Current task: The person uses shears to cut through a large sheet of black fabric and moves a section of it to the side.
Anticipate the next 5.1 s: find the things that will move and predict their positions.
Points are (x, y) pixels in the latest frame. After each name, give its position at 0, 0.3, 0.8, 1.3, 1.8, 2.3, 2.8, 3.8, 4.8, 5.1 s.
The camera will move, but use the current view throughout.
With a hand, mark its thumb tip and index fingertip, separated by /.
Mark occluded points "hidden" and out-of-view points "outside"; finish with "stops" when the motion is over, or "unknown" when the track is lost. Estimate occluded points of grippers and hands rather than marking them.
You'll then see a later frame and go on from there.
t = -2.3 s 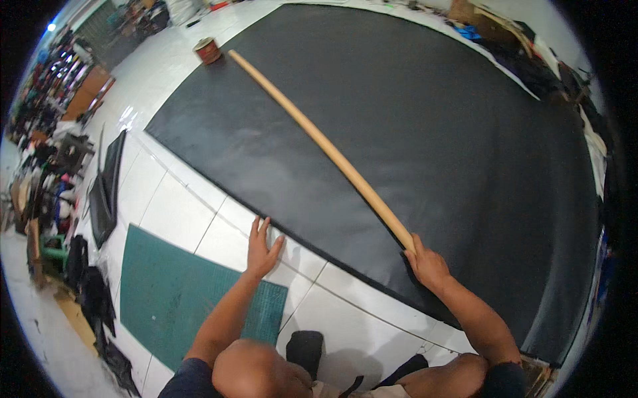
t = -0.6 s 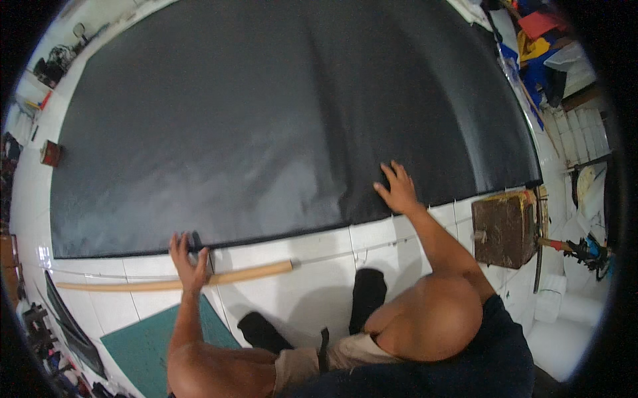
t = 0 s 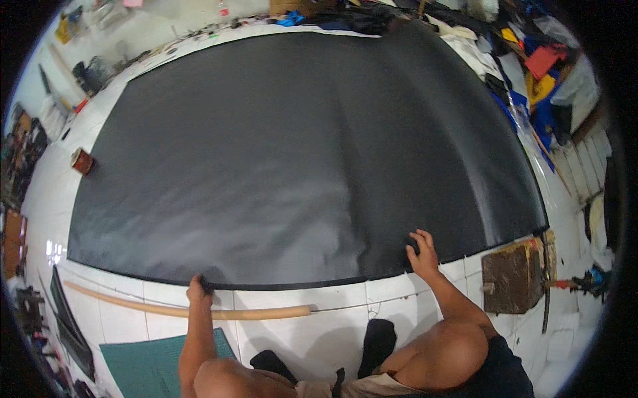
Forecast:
large metal shears: hidden hidden hidden (459, 312) (444, 333) (448, 326) (375, 315) (368, 301) (359, 250) (360, 236)
large black fabric sheet: (304, 154) (286, 158) (283, 155) (301, 157) (325, 185) (325, 185) (367, 201) (376, 188) (372, 167) (372, 175)
left hand: (197, 273)/(201, 273) (200, 273)/(202, 273) (200, 275)/(203, 275) (203, 283)/(202, 293) (275, 263)/(273, 250) (347, 293)/(351, 276) (353, 285)/(354, 280) (355, 282)/(356, 279) (341, 296)/(343, 278) (341, 296)/(344, 278)
right hand: (410, 247)/(413, 235) (417, 251)/(417, 243) (438, 252)/(442, 244) (436, 324)/(443, 327) (430, 342)/(435, 348) (423, 348)/(425, 355) (388, 363)/(388, 371) (355, 320)/(360, 331) (350, 266)/(353, 283) (352, 251)/(355, 269)

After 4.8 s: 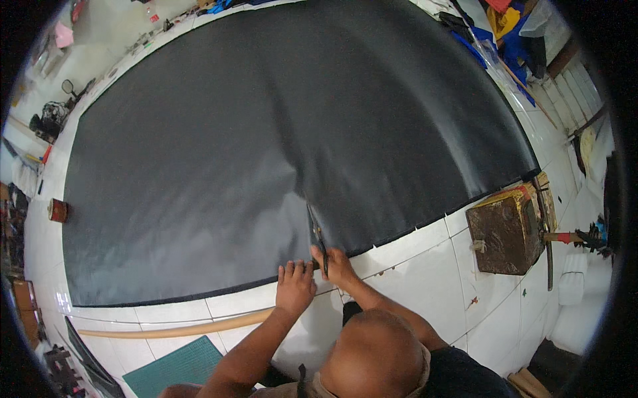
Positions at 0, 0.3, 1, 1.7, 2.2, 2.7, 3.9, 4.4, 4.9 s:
large metal shears: (317, 232) (313, 217) (298, 171) (279, 114) (275, 98) (276, 95) (264, 56) (259, 46) (261, 42)
large black fabric sheet: (309, 139) (312, 148) (311, 142) (332, 144) stops
left hand: (311, 282)/(309, 263) (312, 283)/(311, 263) (312, 290)/(310, 266) (315, 298)/(313, 275) (284, 200)/(273, 185) (275, 137)/(259, 122) (278, 155)/(261, 140) (268, 132)/(253, 131) (251, 58)/(239, 53)
right hand: (311, 250)/(322, 266) (309, 235)/(318, 252) (291, 183)/(301, 204) (272, 120)/(283, 136) (267, 105)/(275, 118) (271, 106)/(279, 120) (258, 64)/(268, 75) (253, 53)/(260, 64) (258, 50)/(263, 61)

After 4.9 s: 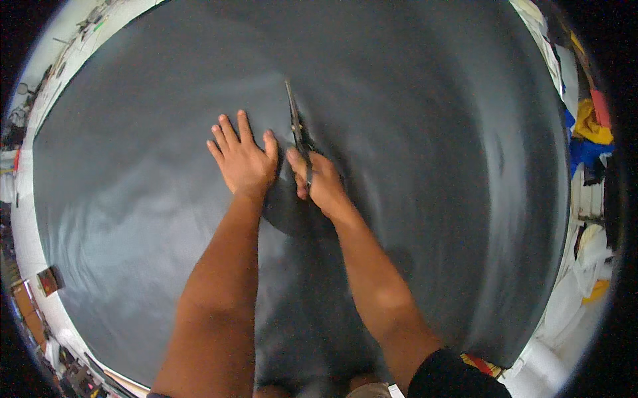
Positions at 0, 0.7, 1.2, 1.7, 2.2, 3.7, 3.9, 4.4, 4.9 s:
large metal shears: (297, 127) (277, 80) (261, 8) outside outside (422, 367) (415, 383) (401, 384) (402, 392)
large black fabric sheet: (384, 189) (384, 189) (384, 189) (384, 189) (384, 189) (384, 189) (384, 189) (384, 189) (439, 281)
left hand: (265, 133)/(238, 112) (263, 150)/(236, 129) (265, 160)/(238, 138) (269, 169)/(241, 144) (267, 163)/(239, 140) outside outside outside outside
right hand: (288, 151)/(297, 174) (272, 114)/(280, 140) (251, 32)/(264, 56) outside/(256, 17) (277, 31)/(282, 49) (395, 365)/(400, 359) (391, 380)/(396, 378) (383, 383)/(385, 381) (368, 383)/(376, 374)

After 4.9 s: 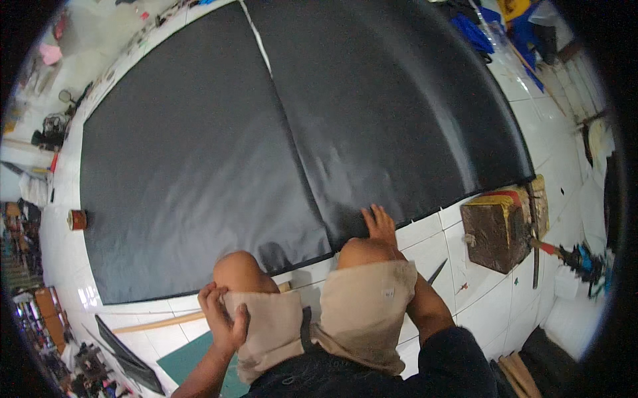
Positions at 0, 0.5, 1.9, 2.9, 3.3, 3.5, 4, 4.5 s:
large black fabric sheet: (389, 119) (374, 49) outside (68, 179) (32, 183) (30, 215) (12, 197) (8, 193)
left hand: (236, 310)/(217, 293) outside/(250, 388) outside outside (86, 370)/(89, 371) (48, 333)/(49, 333) (39, 268)/(42, 268) (33, 187)/(34, 186)
right hand: (358, 233)/(362, 216) (457, 135)/(448, 142) outside (60, 168)/(64, 168) (41, 203)/(45, 200) (32, 224)/(37, 225) (27, 237)/(30, 241) (25, 249)/(25, 249)

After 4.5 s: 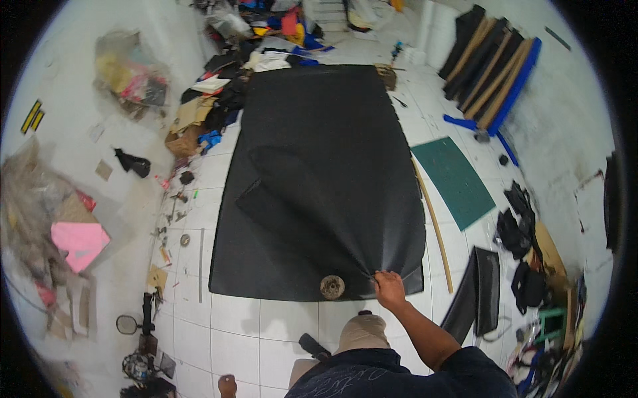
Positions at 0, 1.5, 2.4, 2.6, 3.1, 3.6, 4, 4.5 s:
large black fabric sheet: (329, 169) (355, 217) (326, 226) (329, 215) (333, 226) (312, 232) (309, 227) (318, 230)
left hand: (233, 377)/(232, 376) (327, 255)/(329, 249) (306, 291)/(303, 286) (282, 271)/(272, 268) (268, 259)/(260, 254) (263, 287)/(272, 284) (248, 278)/(236, 282) (235, 277)/(221, 274)
right hand: (378, 282)/(379, 274) (402, 285)/(403, 280) (408, 270)/(410, 267) (414, 272)/(417, 269) (422, 285)/(424, 279) (424, 281)/(427, 274) stops

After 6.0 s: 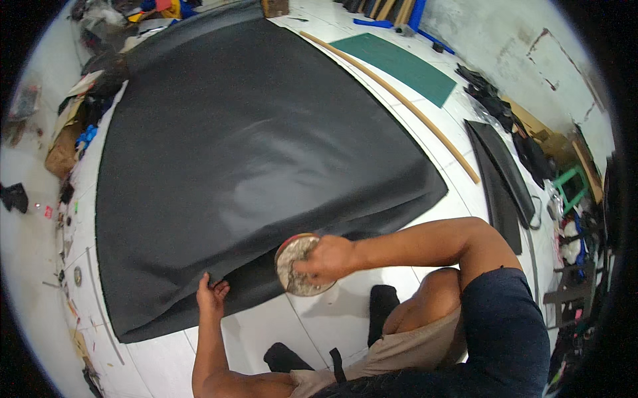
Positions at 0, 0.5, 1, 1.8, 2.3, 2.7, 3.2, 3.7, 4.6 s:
large black fabric sheet: (254, 154) (271, 172) (288, 156) (300, 149) (309, 156) (309, 166) (302, 161) (309, 159) (301, 167)
rusty red tin can: (304, 265) (345, 316) stops
left hand: (202, 274)/(211, 275) (216, 291)/(219, 293) (194, 298)/(200, 299) (188, 309)/(191, 313) (196, 311)/(199, 314) (185, 321)/(189, 323) (182, 320)/(186, 317) (193, 313)/(198, 316) (179, 322)/(186, 327)
right hand: (310, 279)/(302, 265) (346, 329)/(337, 312) (415, 181)/(425, 192) (428, 180)/(440, 184) (442, 191)/(446, 194) (441, 191)/(444, 193) (440, 187)/(442, 189) (443, 190)/(448, 192) (440, 187)/(444, 187)

